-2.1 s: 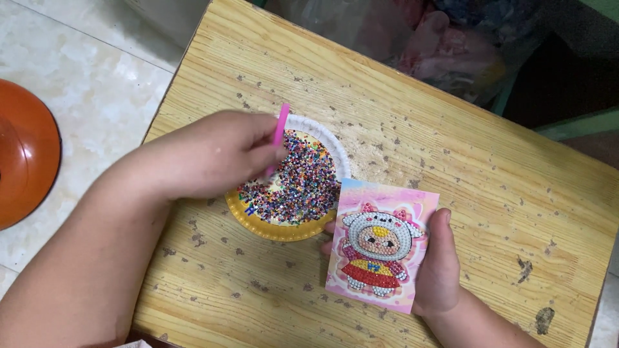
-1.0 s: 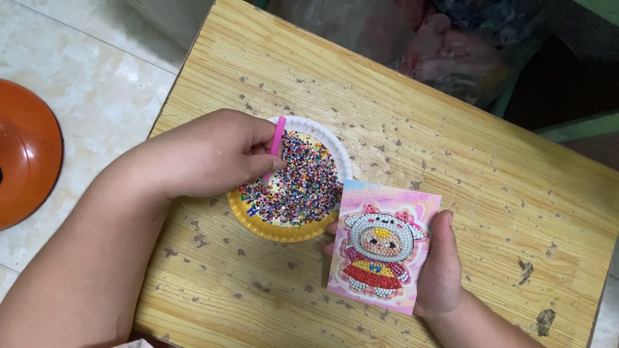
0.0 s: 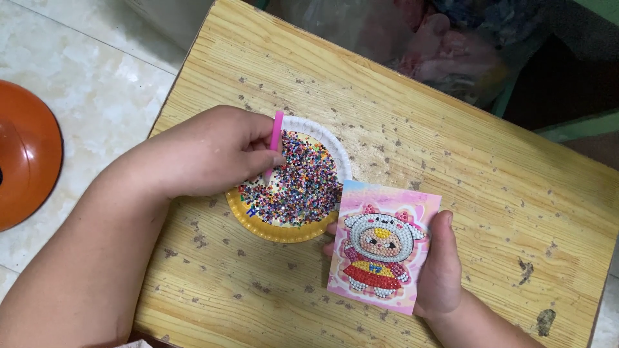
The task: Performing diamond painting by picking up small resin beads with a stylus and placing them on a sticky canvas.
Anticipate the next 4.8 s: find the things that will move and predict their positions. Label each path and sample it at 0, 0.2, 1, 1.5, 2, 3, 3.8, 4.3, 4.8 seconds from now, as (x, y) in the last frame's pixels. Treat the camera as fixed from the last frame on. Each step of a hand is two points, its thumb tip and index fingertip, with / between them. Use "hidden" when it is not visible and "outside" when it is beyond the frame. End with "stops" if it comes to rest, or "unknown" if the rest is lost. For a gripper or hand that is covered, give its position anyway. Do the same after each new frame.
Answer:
pink stylus pen: (274, 146) (277, 146) (272, 136) (277, 152) (278, 152) (268, 146) (288, 141) (272, 129) (265, 108)
left hand: (280, 160)/(264, 169) (281, 159)/(273, 169) (278, 147)/(264, 161) (276, 165)/(264, 178) (282, 167)/(265, 179) (271, 160)/(264, 171) (299, 153)/(277, 172) (292, 135)/(265, 159) (285, 107)/(256, 140)

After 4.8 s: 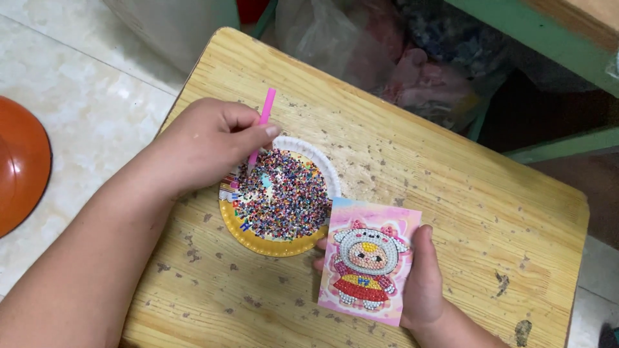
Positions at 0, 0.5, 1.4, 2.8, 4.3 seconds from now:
pink stylus pen: (261, 129) (255, 127) (261, 130) (280, 149) (254, 119)
left hand: (279, 129)/(252, 158) (270, 132)/(237, 153) (271, 137)/(269, 158) (291, 160)/(274, 174) (267, 123)/(253, 152)

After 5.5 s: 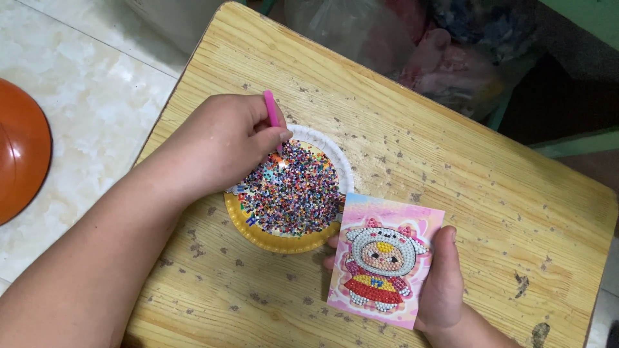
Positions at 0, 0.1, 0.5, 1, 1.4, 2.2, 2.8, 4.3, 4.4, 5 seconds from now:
pink stylus pen: (275, 124) (274, 124) (276, 131) (276, 132) (281, 124) (360, 233) (359, 233) (290, 139) (279, 114) (296, 143)
left hand: (286, 134)/(282, 147) (283, 135)/(282, 145) (282, 143)/(282, 150) (282, 144)/(278, 149) (293, 141)/(294, 148) (372, 240)/(376, 238) (369, 241)/(376, 233) (300, 148)/(269, 173) (294, 126)/(258, 154) (304, 150)/(277, 165)
right hand: (449, 234)/(348, 223) (450, 235)/(348, 224) (448, 234)/(347, 222) (450, 234)/(349, 222) (449, 232)/(350, 223) (441, 226)/(364, 207) (437, 226)/(363, 209) (445, 226)/(349, 218) stops

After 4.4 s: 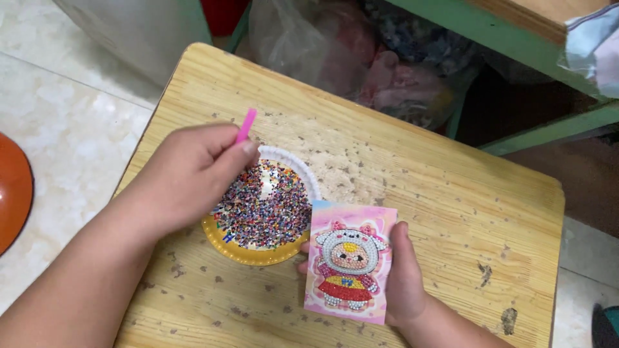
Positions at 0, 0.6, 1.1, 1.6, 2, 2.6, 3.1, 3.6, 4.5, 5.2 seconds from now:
pink stylus pen: (242, 137) (264, 162) (273, 193) (276, 189) (266, 182) (225, 121) (237, 129) (236, 131) (237, 131) (290, 200)
left hand: (256, 147)/(225, 174) (271, 168)/(249, 183) (282, 198)/(252, 210) (282, 199)/(261, 210) (254, 185)/(270, 195) (237, 114)/(239, 141) (250, 133)/(249, 151) (249, 135)/(246, 152) (249, 131)/(248, 154) (298, 210)/(281, 214)

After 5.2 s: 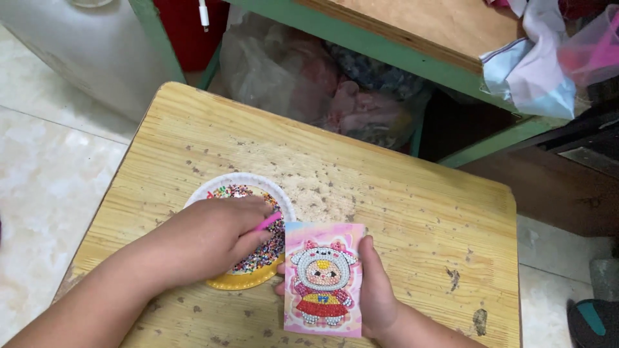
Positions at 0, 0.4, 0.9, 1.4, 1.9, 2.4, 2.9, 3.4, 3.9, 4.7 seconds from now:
pink stylus pen: (262, 225) (242, 189) (227, 177) (250, 262) (226, 207) (242, 218) (223, 203) (215, 201) (154, 168) (147, 172)
pink cartoon diamond painting card: (324, 278) (323, 281) (323, 281) (323, 280) (319, 280) (320, 281) (321, 281) (320, 281) (317, 293) (317, 281)
paper plate of colorful beads: (239, 230) (238, 232) (229, 260) (228, 265) stops
left hand: (269, 235)/(254, 239) (250, 199)/(253, 192) (230, 186)/(222, 194) (253, 276)/(230, 283) (246, 213)/(235, 242) (260, 225)/(256, 254) (243, 207)/(234, 237) (238, 179)/(233, 221) (155, 140)/(175, 177) (141, 145)/(171, 180)
right hand: (366, 237)/(291, 247) (366, 240)/(290, 249) (367, 243)/(292, 250) (368, 244)/(293, 250) (365, 245)/(291, 251) (365, 246)/(291, 251) (367, 246)/(291, 252) (366, 245)/(291, 254) (358, 249)/(281, 270) (348, 224)/(273, 256)

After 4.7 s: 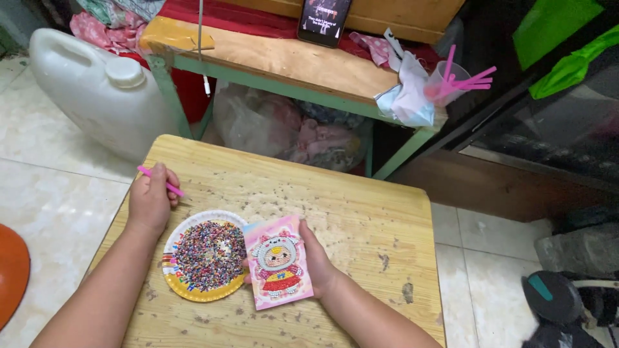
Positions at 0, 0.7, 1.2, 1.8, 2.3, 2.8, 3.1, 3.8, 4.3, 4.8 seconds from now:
pink stylus pen: (162, 182) (168, 182) (181, 166) (188, 182) (211, 178) (215, 174) (232, 197) (208, 185) (202, 200) (221, 208)
pink cartoon diamond painting card: (278, 262) (277, 277) (264, 278) (307, 231) (314, 206) (316, 204) (309, 215) (304, 226) (305, 227) (303, 232)
left hand: (160, 164)/(178, 189) (165, 165)/(184, 185) (179, 148)/(196, 171) (188, 166)/(205, 185) (209, 163)/(226, 178) (220, 159)/(230, 179) (253, 203)/(229, 213) (231, 196)/(225, 203) (214, 200)/(217, 196) (229, 214)/(236, 213)
right hand: (301, 220)/(247, 244) (306, 239)/(248, 253) (298, 241)/(236, 258) (336, 197)/(278, 215) (338, 173)/(293, 185) (339, 174)/(296, 184) (341, 177)/(300, 188) (321, 199)/(300, 198) (319, 199)/(298, 193) (319, 210)/(299, 203)

